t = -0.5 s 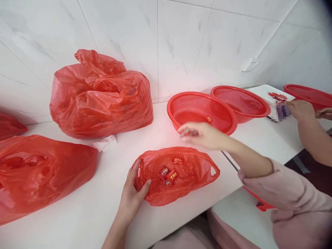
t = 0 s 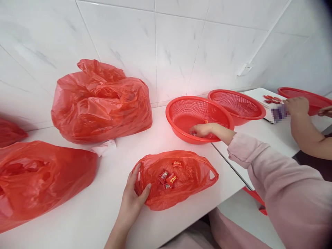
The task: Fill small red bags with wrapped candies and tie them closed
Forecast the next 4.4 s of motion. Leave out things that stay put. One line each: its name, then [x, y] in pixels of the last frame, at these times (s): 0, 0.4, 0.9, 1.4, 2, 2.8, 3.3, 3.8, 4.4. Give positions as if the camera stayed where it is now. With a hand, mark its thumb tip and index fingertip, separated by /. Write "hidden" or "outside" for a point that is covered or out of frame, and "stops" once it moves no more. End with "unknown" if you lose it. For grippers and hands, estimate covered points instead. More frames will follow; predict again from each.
small red plastic bag: [175, 179] [175, 179] [174, 185] [173, 186] [173, 187] [172, 186] [172, 187] [174, 189] [173, 187]
gold-edged red candy packet: hidden [186, 149] [162, 198] stops
red and yellow wrapped candy: hidden hidden hidden hidden hidden hidden [199, 134] [181, 165] [177, 180]
right hand: [194, 140]/[192, 137] [186, 149]/[182, 145] [199, 123]/[199, 121] unknown

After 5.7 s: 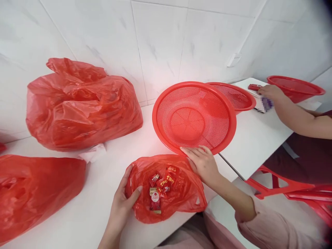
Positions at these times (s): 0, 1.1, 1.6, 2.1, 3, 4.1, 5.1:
small red plastic bag: [165, 187] [150, 181] [116, 204] [123, 220] [135, 180] [141, 192] [152, 196]
right hand: [190, 156]/[177, 148] [228, 109]/[227, 96] [166, 95]/[156, 81] unknown

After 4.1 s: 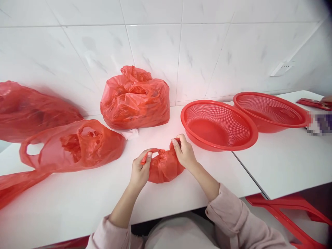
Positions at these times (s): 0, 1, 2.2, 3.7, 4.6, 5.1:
small red plastic bag: [164, 165] [169, 176] [170, 174] [156, 163] [159, 170] [158, 169]
left hand: [151, 151]/[158, 150] [163, 166]/[168, 161] [174, 162]/[174, 160] [152, 149]/[156, 147] [156, 155]/[151, 152] [157, 155]/[159, 154]
right hand: [173, 141]/[174, 144] [174, 160]/[176, 164] [162, 150]/[163, 153] [174, 140]/[171, 148] [163, 159]/[163, 159] [163, 156]/[161, 157]

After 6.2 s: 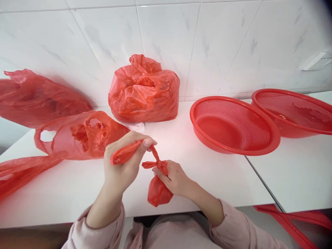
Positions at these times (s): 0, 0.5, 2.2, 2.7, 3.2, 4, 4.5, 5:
red plastic colander basket: [234, 125] [234, 125] [234, 125] [234, 125] [234, 125] [257, 108] [280, 111] [280, 111]
red plastic colander basket: [296, 112] [296, 112] [296, 112] [296, 112] [306, 109] outside [235, 122] [223, 112]
small red plastic bag: [159, 185] [157, 177] hidden hidden hidden hidden hidden hidden
right hand: [154, 169]/[158, 180] [160, 164]/[157, 161] [174, 167]/[172, 163] [212, 167]/[203, 158] [293, 127]/[312, 124] outside [257, 150]/[261, 143] [231, 135]/[251, 124]

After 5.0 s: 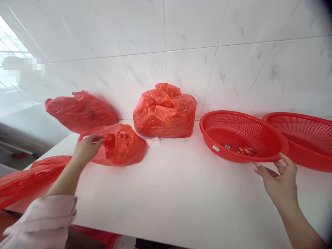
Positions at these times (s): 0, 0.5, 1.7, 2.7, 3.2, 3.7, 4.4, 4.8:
small red plastic bag: hidden [111, 135] [187, 185] [197, 192] [202, 184] [202, 182] [192, 188] [188, 183]
left hand: [104, 140]/[103, 139] [108, 118]/[107, 121] unknown
right hand: [254, 163]/[279, 153] [214, 181]/[215, 178] [237, 185]/[241, 194] [209, 201]/[195, 165] [219, 197]/[209, 164] [216, 192]/[214, 168] [217, 197]/[212, 177] [226, 180]/[227, 166]

